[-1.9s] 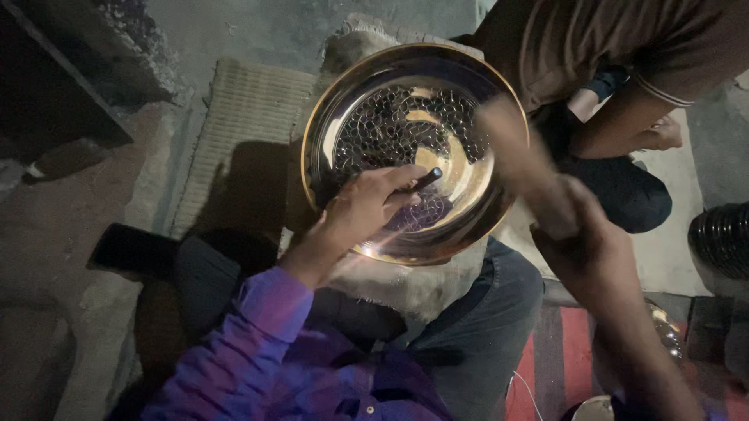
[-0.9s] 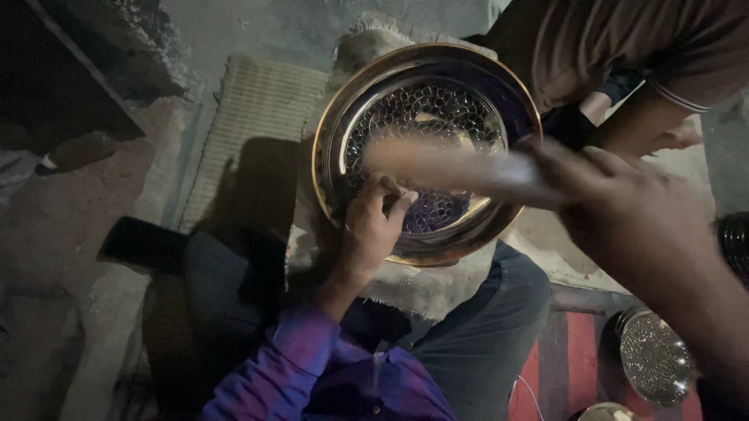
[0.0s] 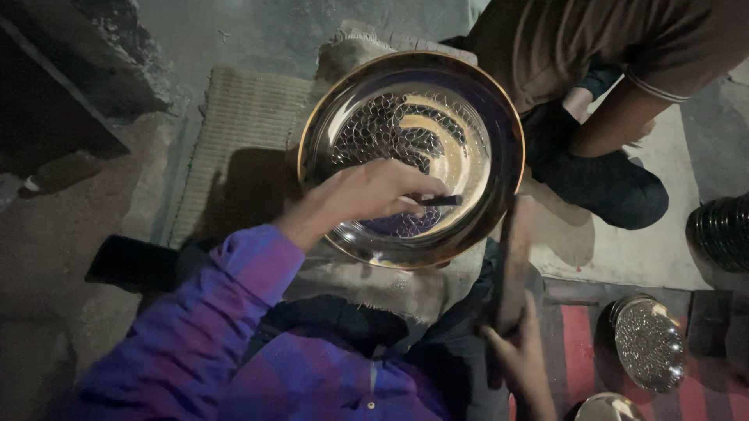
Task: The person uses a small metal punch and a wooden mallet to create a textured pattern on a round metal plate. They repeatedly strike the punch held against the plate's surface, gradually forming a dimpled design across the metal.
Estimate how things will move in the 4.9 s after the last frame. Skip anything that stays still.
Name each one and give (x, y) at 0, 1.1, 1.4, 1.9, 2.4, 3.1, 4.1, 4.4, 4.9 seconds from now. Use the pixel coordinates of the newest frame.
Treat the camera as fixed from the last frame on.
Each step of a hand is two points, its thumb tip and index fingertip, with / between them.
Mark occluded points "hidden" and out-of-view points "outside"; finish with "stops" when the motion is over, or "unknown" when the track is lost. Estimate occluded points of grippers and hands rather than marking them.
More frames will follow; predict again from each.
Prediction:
small dark metal punch: (438, 201) (452, 216) (450, 222) (445, 213) (425, 186) (441, 222) (390, 168) (391, 176) (385, 190)
flat wooden mallet: (513, 275) (520, 293) (491, 281) (515, 289) (524, 196) (505, 289) (547, 183) (494, 189) (461, 167)
left hand: (421, 218)/(447, 192) (428, 228)/(466, 212) (424, 228)/(458, 219) (426, 222)/(460, 211) (425, 202)/(434, 172) (423, 216)/(450, 214) (410, 177)/(395, 151) (410, 187)/(392, 164) (412, 188)/(397, 170)
right hand: (483, 326)/(510, 286) (465, 317)/(508, 296) (461, 318)/(504, 292) (484, 309)/(523, 285) (528, 253)/(545, 204) (483, 301)/(514, 270) (518, 235)/(556, 202) (542, 232)/(533, 183) (543, 204)/(520, 140)

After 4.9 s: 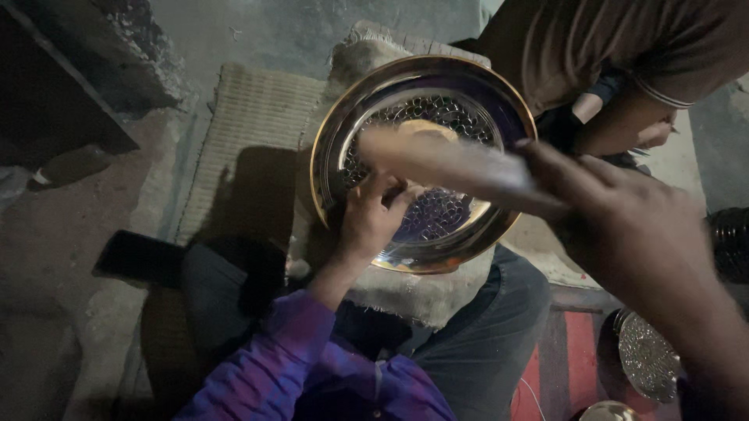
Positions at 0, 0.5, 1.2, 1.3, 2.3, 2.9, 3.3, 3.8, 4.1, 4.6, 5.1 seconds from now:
small dark metal punch: (392, 192) (414, 185) (462, 219) (458, 219) (421, 177) (388, 207) (386, 207) (388, 196) (392, 191) (448, 193) (456, 214)
flat wooden mallet: (470, 171) (518, 196) (539, 288) (498, 267) (520, 180) (447, 186) (447, 186) (447, 165) (489, 184) (514, 282) (533, 285)
left hand: (418, 190)/(404, 172) (429, 190)/(433, 159) (436, 221)/(474, 213) (435, 223)/(473, 218) (426, 189)/(434, 161) (409, 196)/(395, 184) (405, 198)/(392, 192) (411, 191)/(398, 185) (414, 189)/(404, 173) (437, 208)/(460, 188) (431, 219)/(467, 208)
right hand: (552, 211)/(531, 146) (572, 244)/(587, 183) (480, 304)/(532, 283) (476, 302)/(526, 281) (545, 231)/(564, 174) (554, 212)/(510, 158) (535, 203)/(500, 147) (542, 197)/(506, 142) (570, 216)/(541, 157) (486, 340)/(524, 299) (483, 308)/(538, 289)

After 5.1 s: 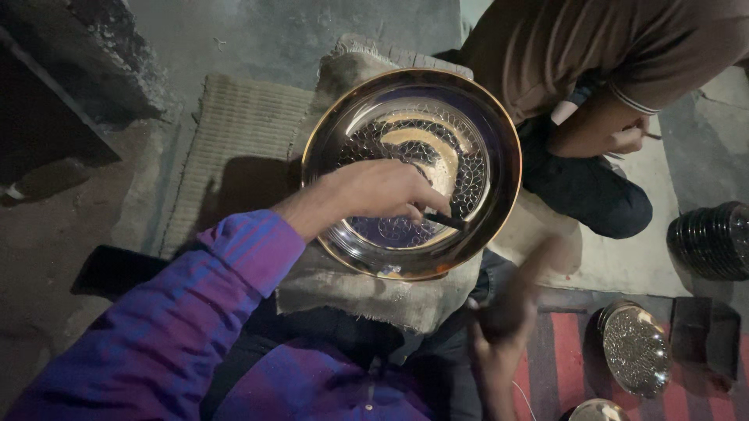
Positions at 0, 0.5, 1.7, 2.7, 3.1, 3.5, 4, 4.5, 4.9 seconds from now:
small dark metal punch: (444, 220) (435, 207) (438, 218) (434, 225) (427, 206) (414, 191) (406, 183) (420, 202) (418, 199)
flat wooden mallet: (520, 288) (522, 270) (503, 305) (510, 303) (537, 268) (489, 218) (504, 223) (556, 249) (521, 244)
left hand: (419, 226)/(454, 214) (414, 216)/(443, 196) (419, 230)/(453, 213) (410, 232)/(445, 222) (408, 214)/(429, 197) (405, 208)/(419, 179) (407, 203)/(418, 169) (409, 215)/(424, 193) (405, 214)/(425, 190)
right hand: (472, 312)/(524, 291) (487, 304)/(533, 266) (469, 323)/(508, 288) (461, 318)/(504, 305) (486, 303)/(544, 275) (505, 269)/(521, 235) (526, 278)/(544, 228) (499, 287)/(542, 264) (488, 285)/(526, 246)

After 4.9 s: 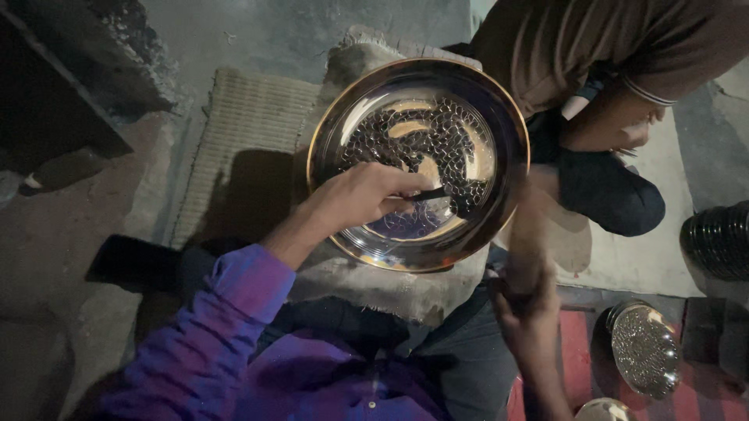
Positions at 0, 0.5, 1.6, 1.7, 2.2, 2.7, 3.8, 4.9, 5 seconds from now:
small dark metal punch: (425, 194) (427, 210) (391, 186) (381, 190) (411, 185) (415, 196) (414, 193) (370, 203) (387, 191)
flat wooden mallet: (529, 240) (485, 252) (481, 190) (487, 175) (474, 204) (483, 219) (539, 195) (452, 197) (475, 186)
left hand: (412, 209)/(432, 185) (412, 219)/(442, 201) (395, 203)/(393, 184) (393, 201)/(387, 179) (405, 203)/(413, 172) (411, 210)/(434, 182) (407, 207)/(419, 181) (390, 203)/(377, 181) (401, 209)/(393, 189)
right hand: (495, 281)/(534, 242) (475, 293)/(510, 258) (519, 238)/(518, 186) (510, 227)/(526, 166) (522, 242)/(512, 198) (515, 264)/(524, 224) (516, 241)/(545, 204) (524, 233)/(509, 179) (523, 233)/(527, 178)

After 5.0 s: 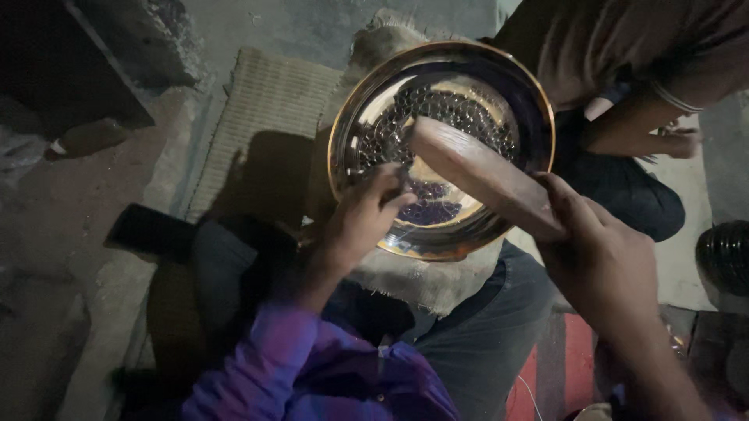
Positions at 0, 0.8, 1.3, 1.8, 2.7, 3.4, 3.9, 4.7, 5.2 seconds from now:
small dark metal punch: (401, 181) (412, 183) (432, 199) (435, 201) (389, 190) (403, 180) (402, 189) (399, 192) (426, 188)
flat wooden mallet: (491, 180) (527, 181) (522, 236) (497, 245) (471, 195) (492, 167) (477, 189) (489, 178) (517, 245)
left hand: (414, 200)/(407, 179) (418, 199)/(420, 172) (422, 209)/(449, 185) (414, 206)/(453, 191) (407, 197)/(397, 169) (409, 199)/(406, 167) (413, 205)/(408, 176) (407, 210)/(402, 182) (417, 204)/(436, 168)
right hand: (537, 231)/(546, 175) (531, 225)/(561, 180) (516, 275)/(543, 237) (501, 292)/(525, 256) (530, 229)/(519, 181) (517, 219)/(532, 159) (528, 229)/(519, 176) (517, 231)/(530, 170) (501, 304)/(526, 260)

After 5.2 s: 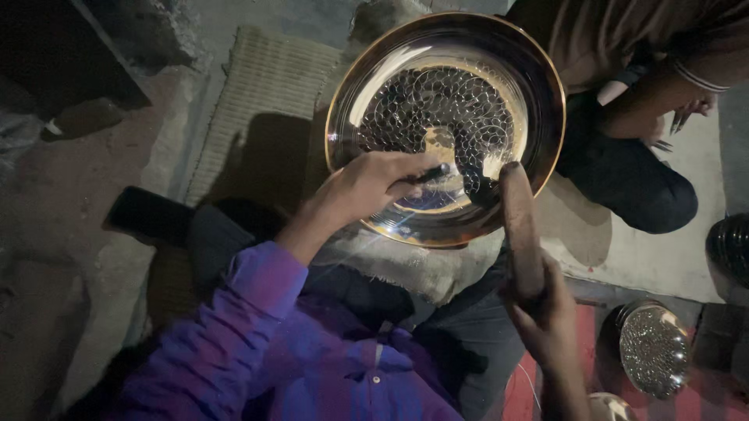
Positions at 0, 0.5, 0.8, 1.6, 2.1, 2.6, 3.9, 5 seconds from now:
small dark metal punch: (429, 174) (444, 199) (443, 189) (409, 174) (388, 176) (421, 175) (445, 197) (386, 179)
flat wooden mallet: (522, 234) (501, 238) (537, 245) (485, 178) (479, 162) (492, 191) (514, 237) (474, 185)
left hand: (420, 191)/(441, 154) (423, 200)/(462, 188) (415, 200)/(448, 181) (416, 185)/(421, 160) (406, 187)/(392, 171) (426, 193)/(436, 154) (421, 202)/(457, 189) (400, 193)/(391, 178)
right hand: (503, 292)/(530, 249) (497, 282)/(527, 249) (498, 279)/(539, 249) (542, 221)/(534, 170) (526, 211)/(533, 146) (540, 235)/(543, 196) (495, 281)/(531, 247) (553, 219)/(526, 166)

